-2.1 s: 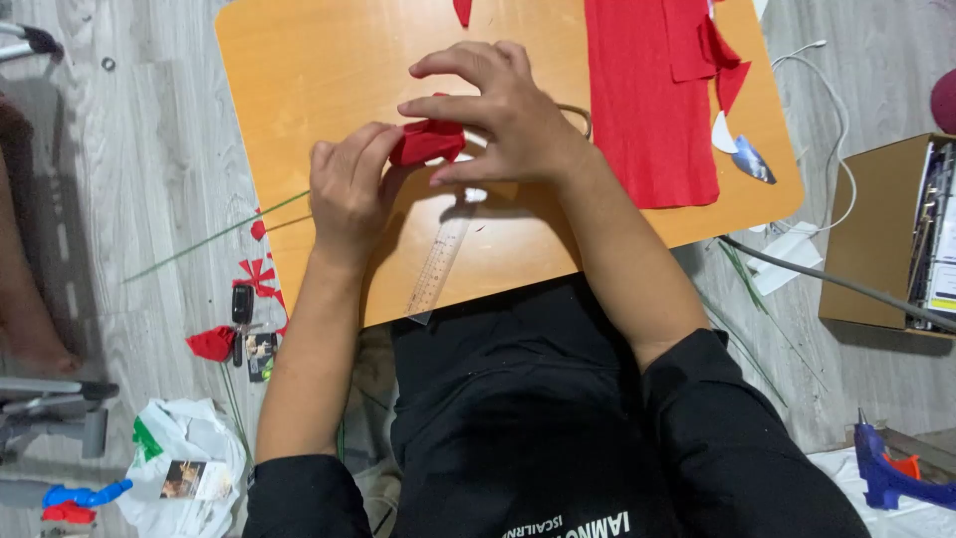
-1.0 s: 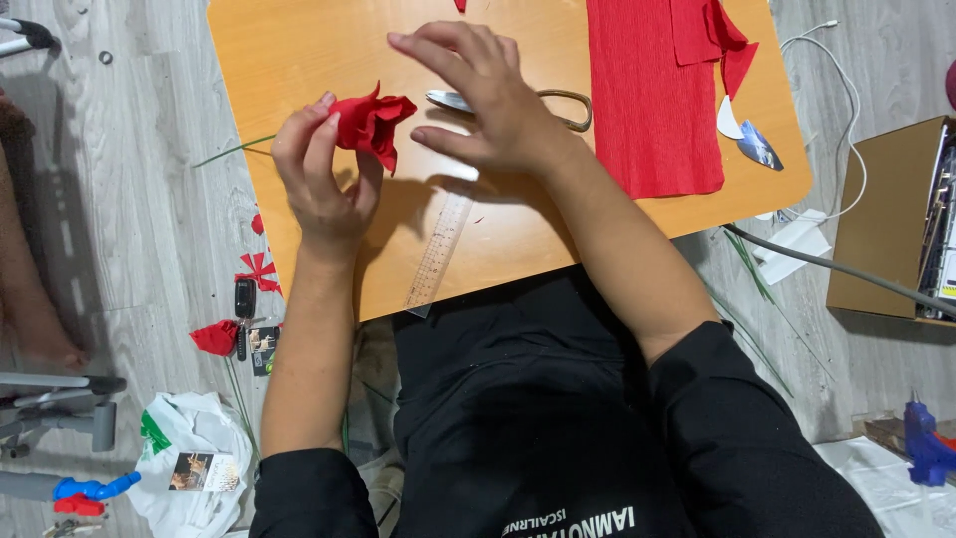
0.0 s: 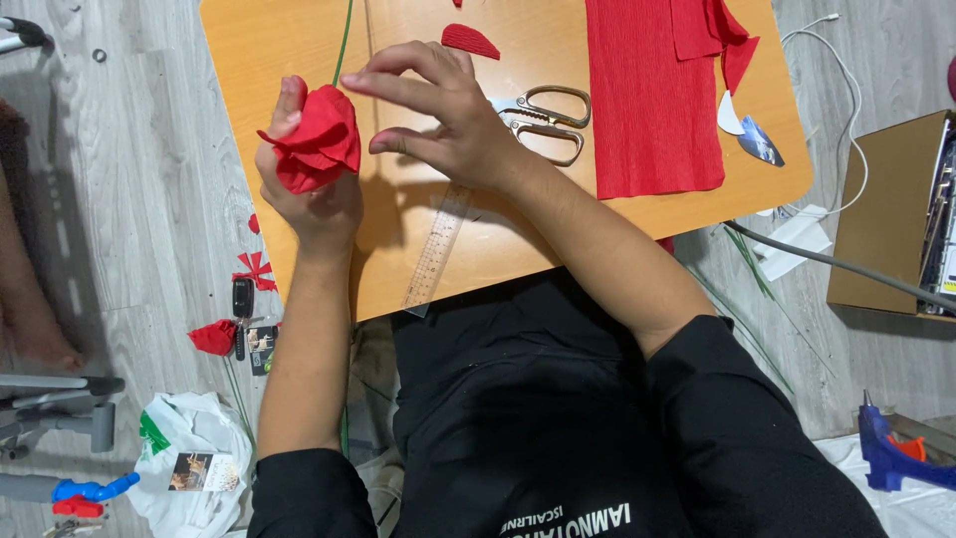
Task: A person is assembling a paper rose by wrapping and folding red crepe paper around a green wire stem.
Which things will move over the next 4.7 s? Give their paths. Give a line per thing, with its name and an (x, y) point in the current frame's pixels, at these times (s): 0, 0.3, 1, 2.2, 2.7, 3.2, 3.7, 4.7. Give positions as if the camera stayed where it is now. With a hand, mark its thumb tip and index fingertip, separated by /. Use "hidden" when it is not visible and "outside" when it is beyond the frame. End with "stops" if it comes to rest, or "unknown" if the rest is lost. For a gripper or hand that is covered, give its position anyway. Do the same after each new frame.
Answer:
red paper rose on green wire stem: (317, 138) (341, 138) (349, 139) (380, 40) (392, 59) (383, 57) (346, 110) (302, 78)
left hand: (354, 129)/(298, 114) (375, 134)/(323, 121) (374, 128)/(308, 96) (356, 79)/(369, 50) (362, 92)/(389, 67) (347, 72)/(374, 62) (316, 119)/(360, 112) (294, 94)/(243, 76)
right hand: (367, 160)/(348, 89) (372, 153)/(357, 122) (380, 151)/(363, 106) (420, 66)/(398, 42) (414, 70)/(438, 71) (434, 53)/(443, 12) (493, 34)/(476, 9) (431, 84)/(436, 54)

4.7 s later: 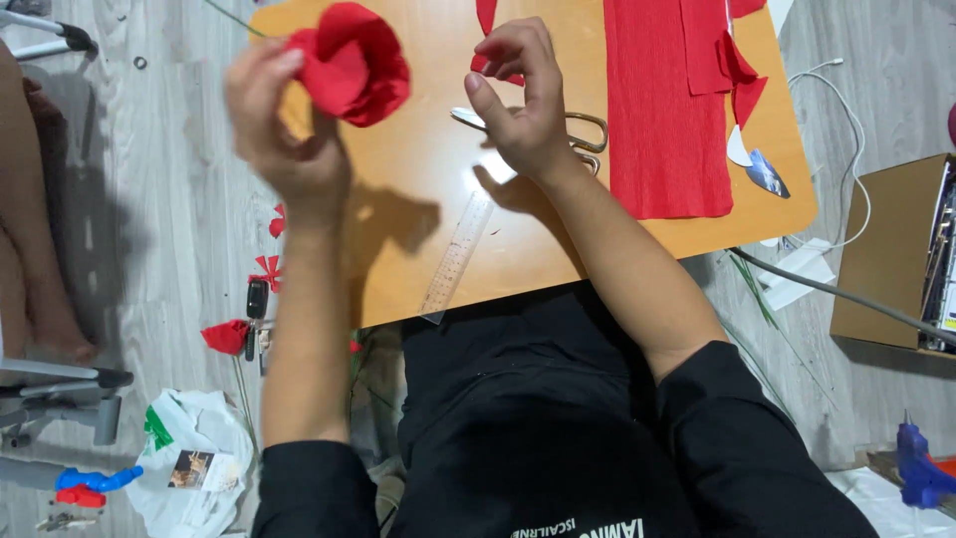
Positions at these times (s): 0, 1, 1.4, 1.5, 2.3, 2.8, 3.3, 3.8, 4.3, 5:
red paper rose on green wire stem: (351, 64) (284, 46) (284, 43) (284, 42) (290, 48) (382, 77) (418, 107) (417, 89) (421, 105) (421, 105)
left hand: (337, 79)/(299, 54) (311, 61)/(296, 45) (314, 62)/(305, 44) (312, 63)/(304, 46) (317, 69)/(308, 47) (376, 99)/(344, 60) (405, 135)/(402, 84) (400, 120)/(390, 64) (392, 100)/(387, 73) (411, 112)/(395, 89)
right hand: (472, 83)/(480, 54) (454, 81)/(450, 52) (459, 87)/(454, 60) (459, 87)/(454, 61) (462, 89)/(455, 65) (499, 45)/(510, 23) (545, 25)/(553, 25) (506, 70)/(500, 61) (516, 71)/(521, 55) (518, 67)/(525, 54)

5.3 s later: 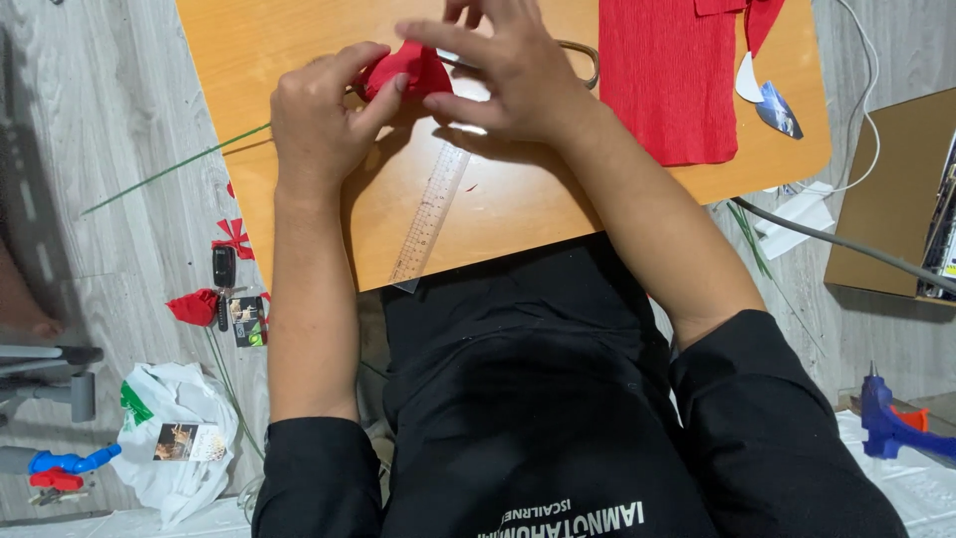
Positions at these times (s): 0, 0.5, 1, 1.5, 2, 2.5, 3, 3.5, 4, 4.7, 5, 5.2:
red paper rose on green wire stem: (405, 73) (403, 62) (379, 60) (381, 65) (362, 36) (385, 44) (391, 37) (390, 30) (384, 129) (370, 131) (392, 79) (385, 22)
left hand: (399, 74)/(382, 48) (395, 67)/(386, 42) (411, 81)/(359, 27) (402, 75)/(358, 39) (373, 62)/(329, 3) (402, 73)/(362, 14) (388, 69)/(362, 16) (369, 56)/(350, 11) (332, 99)/(359, 98) (316, 107)/(343, 101) (334, 60)/(351, 45) (364, 41)/(336, 3)
right hand: (423, 103)/(402, 34) (432, 82)/(429, 71) (457, 45)/(455, 42) (467, 30)/(469, 31) (474, 28)/(477, 29) (474, 18)/(476, 19) (479, 14)/(479, 8) outside outside outside outside outside

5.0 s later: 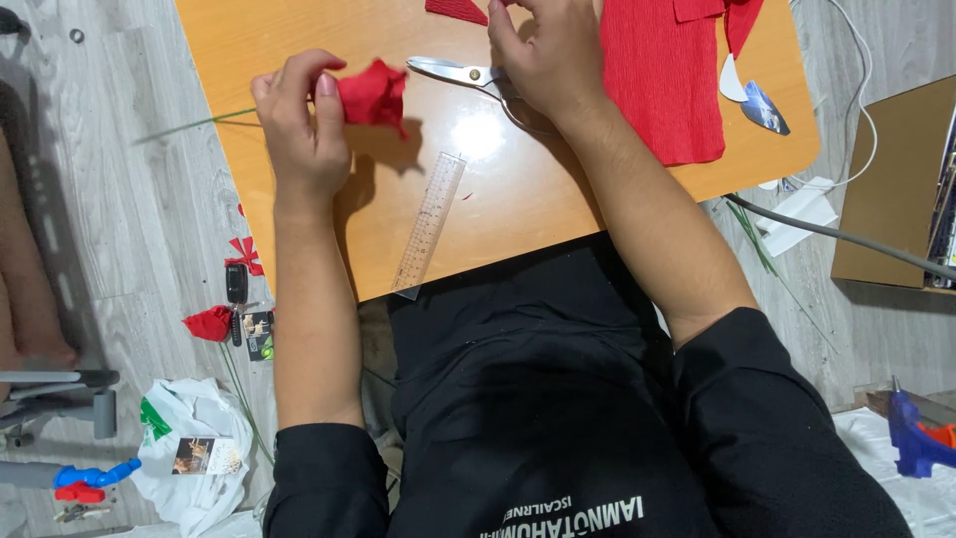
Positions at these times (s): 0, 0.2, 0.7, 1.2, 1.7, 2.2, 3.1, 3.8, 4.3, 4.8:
red paper rose on green wire stem: (369, 96) (362, 44) (358, 45) (364, 63) (344, 62) stops
red crepe paper petal: (454, 7) (454, 7) (454, 7) (454, 7) (450, 10) (393, 5) (415, 40) (421, 20) (387, 36) (368, 16)
metal scissors with gold handles: (493, 81) (493, 81) (493, 81) (493, 81) (493, 81) (493, 81) (493, 81) (493, 81) (493, 81) (500, 58)
left hand: (328, 81)/(344, 66) (356, 62)/(330, 28) (344, 76)/(331, 40) (319, 105)/(315, 41) (304, 87)/(303, 43) (417, 23)/(422, 7) (408, 47)/(411, 6) (434, 61)/outside (371, 37)/(379, 22) (348, 29)/(342, 5)
right hand: (497, 12)/(501, 3) (497, 10)/(502, 10) (495, 12)/(499, 7) (495, 12)/(498, 10) (462, 7)/(472, 9) (419, 31)/outside (433, 46)/(426, 43) (439, 37)/(435, 32) (423, 73)/(425, 56) (432, 41)/(448, 19)

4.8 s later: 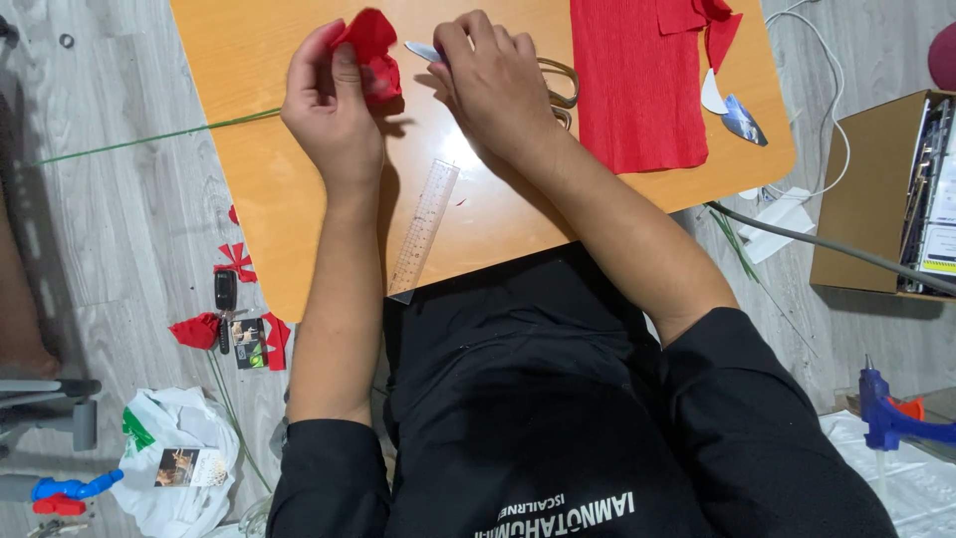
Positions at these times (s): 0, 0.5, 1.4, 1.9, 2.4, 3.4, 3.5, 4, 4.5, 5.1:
red crepe paper petal: (367, 36) (406, 46) (407, 40) (353, 31) (412, 48) (406, 46) (415, 53) (419, 67) (410, 61) (418, 63)
metal scissors with gold handles: (493, 78) (463, 90) (468, 66) (540, 26) (467, 82) (478, 81) stops
left hand: (348, 48)/(342, 26) (395, 65)/(401, 49) (407, 62)/(418, 68) (343, 51)/(359, 62) (404, 69)/(421, 68) (395, 62)/(396, 45) (400, 64)/(402, 46) (414, 72)/(413, 56) (396, 70)/(400, 52) (409, 77)/(400, 80)
right hand: (427, 60)/(442, 40) (421, 95)/outside (420, 54)/(407, 4) outside/(498, 23) (414, 80)/(397, 17) (428, 94)/outside (422, 98)/outside (429, 88)/(409, 50) (431, 78)/(415, 43) (425, 78)/(410, 35)

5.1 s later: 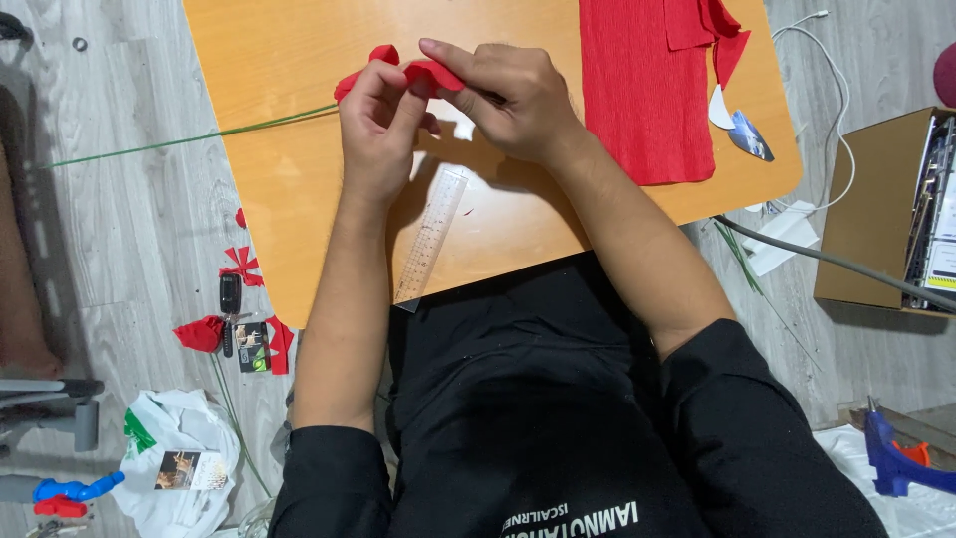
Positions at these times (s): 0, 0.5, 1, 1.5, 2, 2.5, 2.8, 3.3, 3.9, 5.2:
red crepe paper petal: (432, 76) (407, 60) (422, 80) (419, 76) (408, 71) (423, 84) (403, 70) (427, 81) stops
metal scissors with gold handles: (493, 99) (501, 86) (487, 101) (490, 95) (506, 76) (492, 106) (510, 86) (523, 96) (489, 102) (484, 99)
left hand: (423, 89)/(414, 92) (402, 74)/(398, 68) (431, 101)/(440, 88) (416, 83)/(434, 80) (406, 74)/(419, 78) (420, 85)/(438, 91) (405, 75)/(417, 76) (425, 88)/(435, 93) (422, 89)/(433, 86) (431, 93)/(440, 82)
right hand: (438, 90)/(425, 49) (449, 88)/outside (433, 97)/(421, 58) (438, 107)/outside (457, 69)/(462, 5) (444, 89)/(432, 60) (459, 81)/outside (467, 67)/(467, 29) (436, 90)/(421, 61) (438, 104)/(421, 48)

